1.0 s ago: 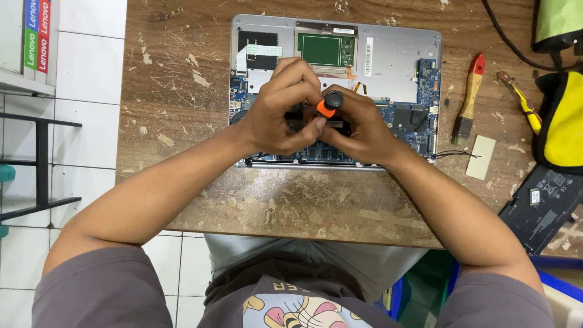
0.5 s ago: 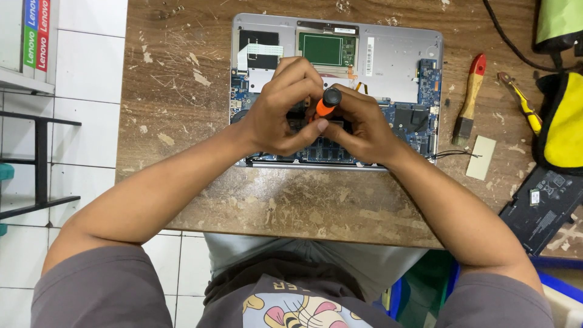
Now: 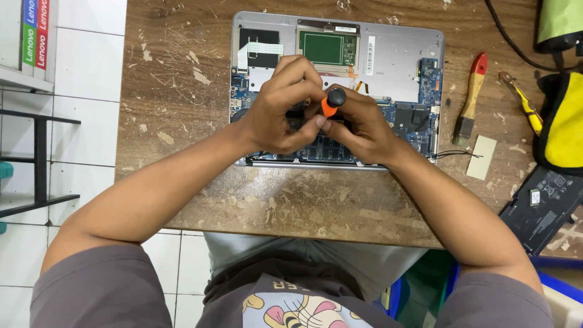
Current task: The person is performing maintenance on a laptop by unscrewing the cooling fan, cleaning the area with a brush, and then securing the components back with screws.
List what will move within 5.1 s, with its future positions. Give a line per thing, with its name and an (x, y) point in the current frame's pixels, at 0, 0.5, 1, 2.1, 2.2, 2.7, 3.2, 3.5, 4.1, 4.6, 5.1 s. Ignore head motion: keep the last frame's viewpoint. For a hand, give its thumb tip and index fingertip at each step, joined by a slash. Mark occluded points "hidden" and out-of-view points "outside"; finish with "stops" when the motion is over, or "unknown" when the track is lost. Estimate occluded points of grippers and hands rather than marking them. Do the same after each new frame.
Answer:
left hand: (324, 119)/(324, 107) (327, 118)/(330, 77) (333, 110)/(340, 97) (328, 113)/(342, 98) (332, 113)/(343, 99) (329, 110)/(345, 91) (326, 108)/(341, 83) (334, 112)/(339, 87) (328, 110)/(340, 91) (320, 111)/(336, 91) (323, 115)/(337, 90)

